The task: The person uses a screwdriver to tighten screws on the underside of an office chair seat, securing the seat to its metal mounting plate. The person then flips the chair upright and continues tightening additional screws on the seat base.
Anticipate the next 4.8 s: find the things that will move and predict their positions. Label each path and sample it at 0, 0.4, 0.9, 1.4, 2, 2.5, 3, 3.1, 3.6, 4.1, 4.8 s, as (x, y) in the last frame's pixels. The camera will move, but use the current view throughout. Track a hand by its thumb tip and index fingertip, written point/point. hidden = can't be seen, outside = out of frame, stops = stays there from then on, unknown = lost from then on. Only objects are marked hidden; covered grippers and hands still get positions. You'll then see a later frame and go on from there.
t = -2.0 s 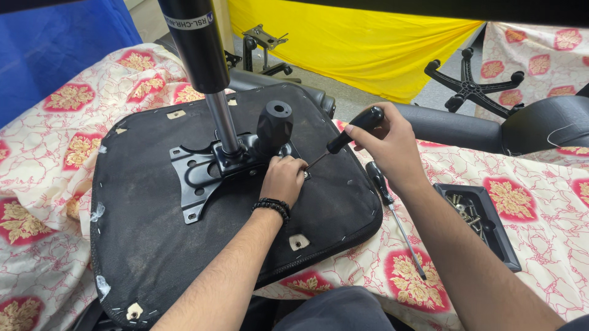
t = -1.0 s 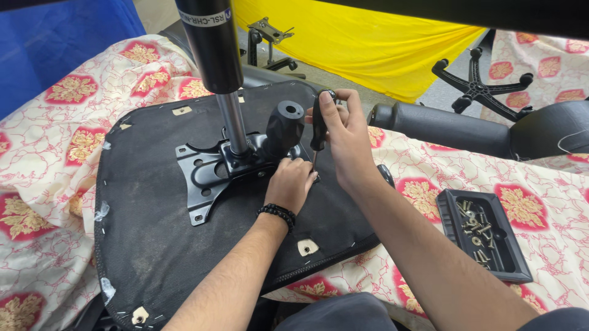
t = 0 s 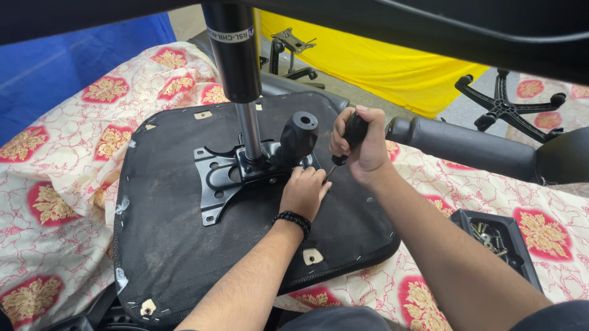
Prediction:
black-handled screwdriver: (344, 151) (340, 138) (328, 144) (338, 143) (340, 140) (341, 142) (333, 142) (338, 142) (341, 145) stops
right hand: (362, 106)/(345, 130) (358, 92)/(343, 110) (349, 92)/(334, 113) (359, 101)/(335, 119) (357, 95)/(338, 117) (360, 98)/(343, 114) (347, 99)/(333, 114) (358, 97)/(339, 115) (359, 101)/(346, 116) (376, 96)/(350, 118) (359, 104)/(350, 116)

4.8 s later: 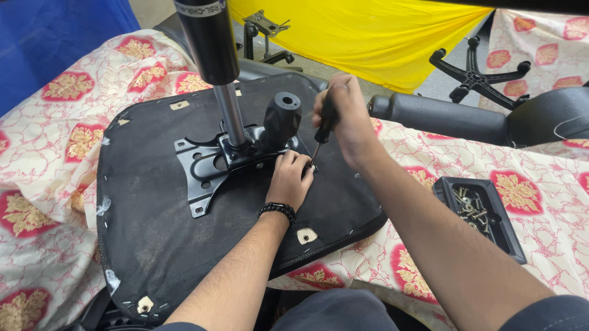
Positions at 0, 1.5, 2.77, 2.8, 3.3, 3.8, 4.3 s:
black-handled screwdriver: (325, 126) (334, 145) (327, 131) (326, 131) (326, 133) (327, 129) (328, 126)
right hand: (340, 78)/(331, 91) (365, 107)/(344, 122) (345, 79)/(324, 115) (344, 80)/(323, 112) (338, 83)/(321, 117) (347, 87)/(329, 104) (347, 81)/(337, 92)

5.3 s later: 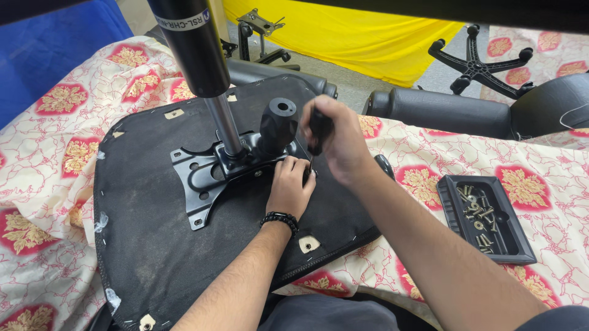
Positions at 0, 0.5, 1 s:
black-handled screwdriver: (317, 140) (326, 128) (327, 124)
right hand: (323, 101)/(310, 122) (346, 83)/(328, 95) (347, 76)/(338, 92)

